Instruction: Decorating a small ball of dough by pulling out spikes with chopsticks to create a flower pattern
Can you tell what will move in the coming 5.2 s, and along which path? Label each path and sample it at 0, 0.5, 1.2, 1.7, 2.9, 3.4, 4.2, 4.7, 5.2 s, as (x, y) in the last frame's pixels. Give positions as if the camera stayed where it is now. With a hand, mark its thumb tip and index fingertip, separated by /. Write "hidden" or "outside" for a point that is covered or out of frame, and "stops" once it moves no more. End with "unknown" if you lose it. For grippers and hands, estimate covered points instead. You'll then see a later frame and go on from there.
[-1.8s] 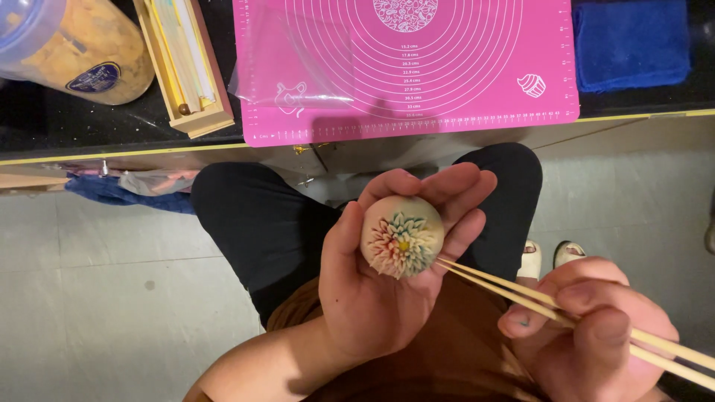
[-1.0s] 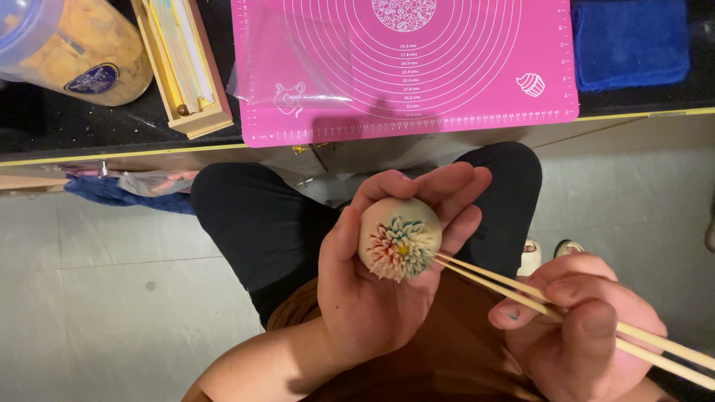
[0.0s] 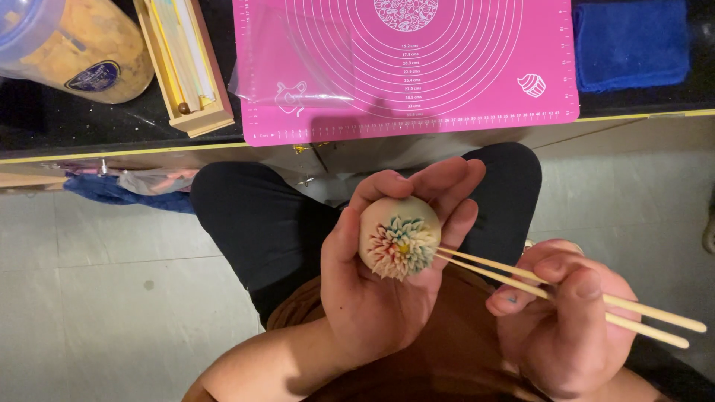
dough ball with colorful flower pattern: (399, 237) (399, 238) (400, 237) (402, 240) (406, 238) (415, 238) (409, 211) (409, 207) (413, 215)
pair of wooden chopsticks: (567, 294) (565, 294) (566, 293) (574, 298) (591, 319) (598, 324) (656, 107) (684, 140) (686, 136)
left hand: (354, 210)/(405, 194) (353, 212)/(401, 196) (355, 210)/(403, 194) (359, 216)/(404, 201) (373, 194)/(428, 186) (382, 186)/(442, 186) (373, 169)/(425, 170) (381, 166)/(428, 163) (385, 176)/(429, 169)
right hand: (582, 281)/(548, 269) (578, 280)/(543, 274) (576, 281)/(541, 271) (583, 284)/(551, 279) (650, 338)/(611, 306) (668, 354)/(619, 315) (652, 91)/(656, 78) (689, 115)/(668, 117) (705, 115)/(688, 114)

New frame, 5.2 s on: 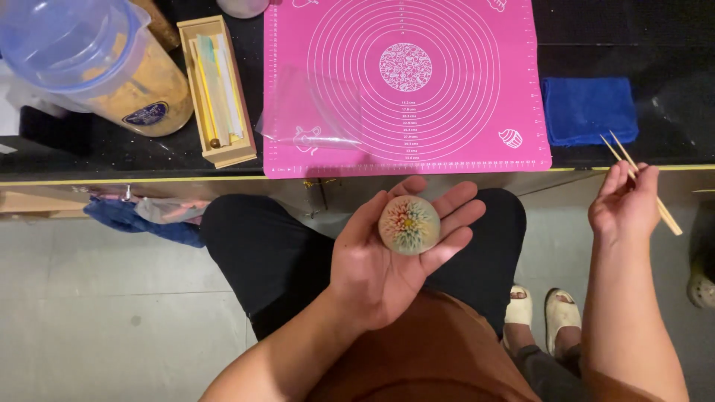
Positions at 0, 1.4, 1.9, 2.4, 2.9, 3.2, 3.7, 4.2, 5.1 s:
dough ball with colorful flower pattern: (409, 224) (381, 236) (389, 230) (385, 227) (385, 228) (383, 231) stops
pair of wooden chopsticks: (641, 183) (543, 283) (480, 230) (482, 234) (500, 256) stops
left hand: (387, 193)/(422, 188) (352, 204)/(398, 201) (363, 196)/(404, 194) (361, 197)/(399, 196) (360, 198)/(399, 199) (356, 201)/(398, 204) (356, 200)/(401, 204) stops
right hand: (655, 167)/(641, 165) (563, 267)/(531, 266) (494, 218)/(486, 224) (496, 221)/(489, 224) (513, 237)/(496, 244) (517, 242)/(501, 247) stops

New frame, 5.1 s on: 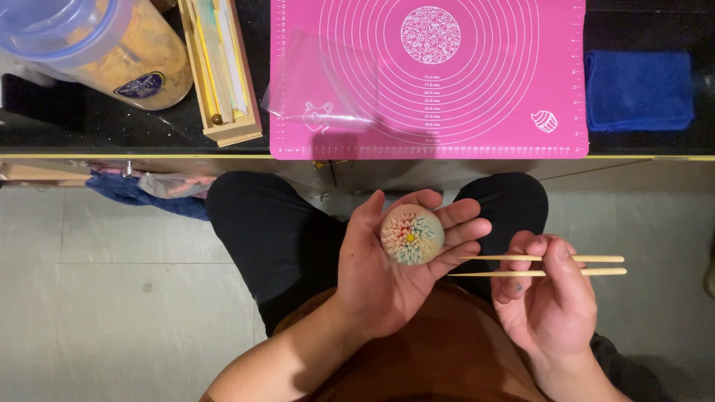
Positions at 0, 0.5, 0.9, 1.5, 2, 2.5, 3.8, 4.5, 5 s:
dough ball with colorful flower pattern: (412, 234) (413, 236) (410, 241) (411, 243) (418, 249) (418, 251) (426, 249) (421, 254) (419, 254)
pair of wooden chopsticks: (541, 266) (541, 266) (543, 267) (545, 268) (577, 327) (564, 334) (546, 314) (557, 330) (558, 331)
left hand: (384, 196)/(437, 201) (383, 196)/(439, 203) (384, 195)/(446, 208) (385, 196)/(449, 211) (390, 205)/(450, 216) (387, 204)/(452, 220) (397, 201)/(461, 218) (391, 206)/(457, 224) (390, 206)/(456, 225)
right hand: (555, 246)/(538, 251) (554, 247)/(536, 252) (557, 247)/(541, 254) (559, 246)/(542, 256) (609, 342)/(575, 317) (558, 312)/(569, 326) (500, 332)/(515, 320) (592, 336)/(574, 327) (592, 343)/(573, 318)

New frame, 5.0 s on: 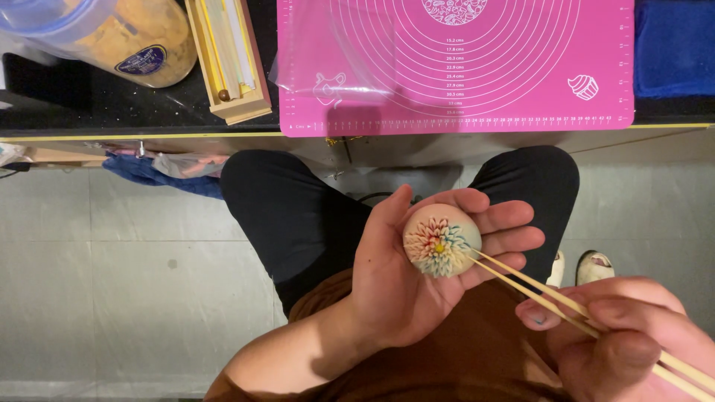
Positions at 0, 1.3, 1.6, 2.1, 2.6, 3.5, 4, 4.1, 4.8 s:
dough ball with colorful flower pattern: (441, 240) (441, 241) (440, 240) (429, 232) (432, 240) stops
pair of wooden chopsticks: (598, 326) (593, 324) (594, 323) (610, 302) (606, 302) (600, 303) (595, 300) stops
left hand: (409, 188)/(484, 208) (411, 188)/(486, 208) (411, 188)/(483, 207) (396, 185)/(451, 196) (400, 193)/(449, 198) (408, 191)/(462, 203) stops
right hand: (642, 343)/(615, 311) (635, 339)/(602, 310) (630, 337)/(597, 313) (664, 316)/(618, 292) (664, 311)/(620, 289) (642, 299)/(601, 291) (633, 288)/(594, 284) (632, 290)/(596, 285) (627, 281)/(586, 278)

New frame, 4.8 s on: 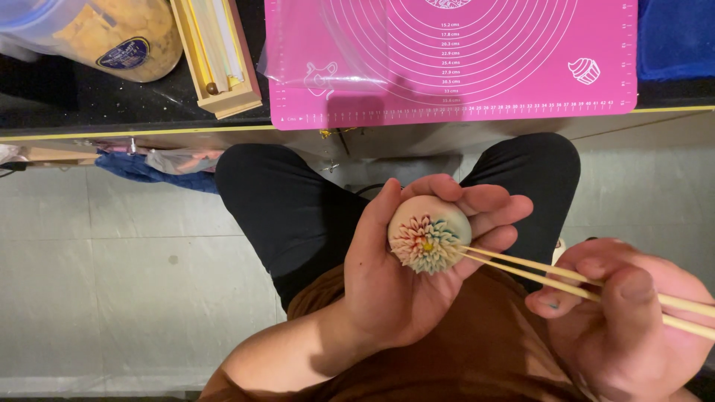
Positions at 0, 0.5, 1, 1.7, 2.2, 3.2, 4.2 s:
pair of wooden chopsticks: (594, 289) (595, 284) (594, 286) (597, 289) (597, 295) (596, 296) (609, 299)
right hand: (630, 273)/(587, 270) (629, 269)/(586, 264) (630, 268)/(587, 265) (628, 269)/(590, 274) (626, 275)/(586, 275) (565, 268)/(604, 284) (661, 296)/(625, 288)

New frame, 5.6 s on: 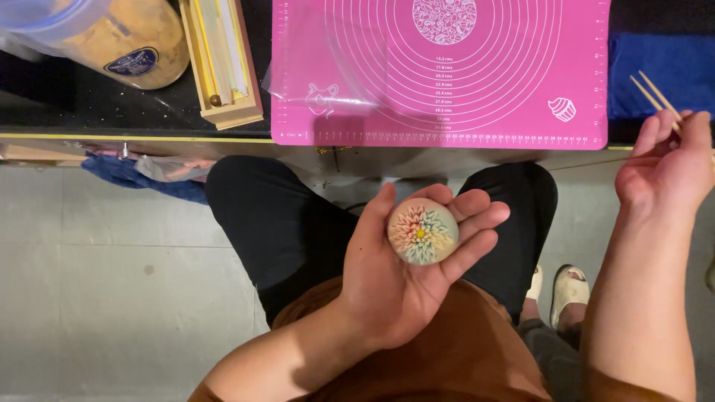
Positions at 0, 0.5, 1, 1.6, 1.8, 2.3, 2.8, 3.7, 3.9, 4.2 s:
dough ball with colorful flower pattern: (422, 231) (421, 233) (422, 240) (420, 242) (420, 246) stops
pair of wooden chopsticks: (679, 123) (686, 163) (690, 165) (590, 347) (579, 343) (572, 349) (568, 346) stops
left hand: (393, 185)/(447, 200) (396, 190)/(446, 201) (394, 194)/(448, 208) (391, 195)/(440, 195) (389, 198)/(442, 200) (393, 200)/(451, 207) stops
right hand: (697, 110)/(687, 118) (703, 143)/(688, 145) (710, 149)/(697, 154) (523, 310)/(616, 348) (534, 298)/(597, 341) (551, 320)/(592, 351) (548, 304)/(567, 353) (586, 347)/(576, 338) (602, 365)/(566, 337) (601, 368)/(573, 336)

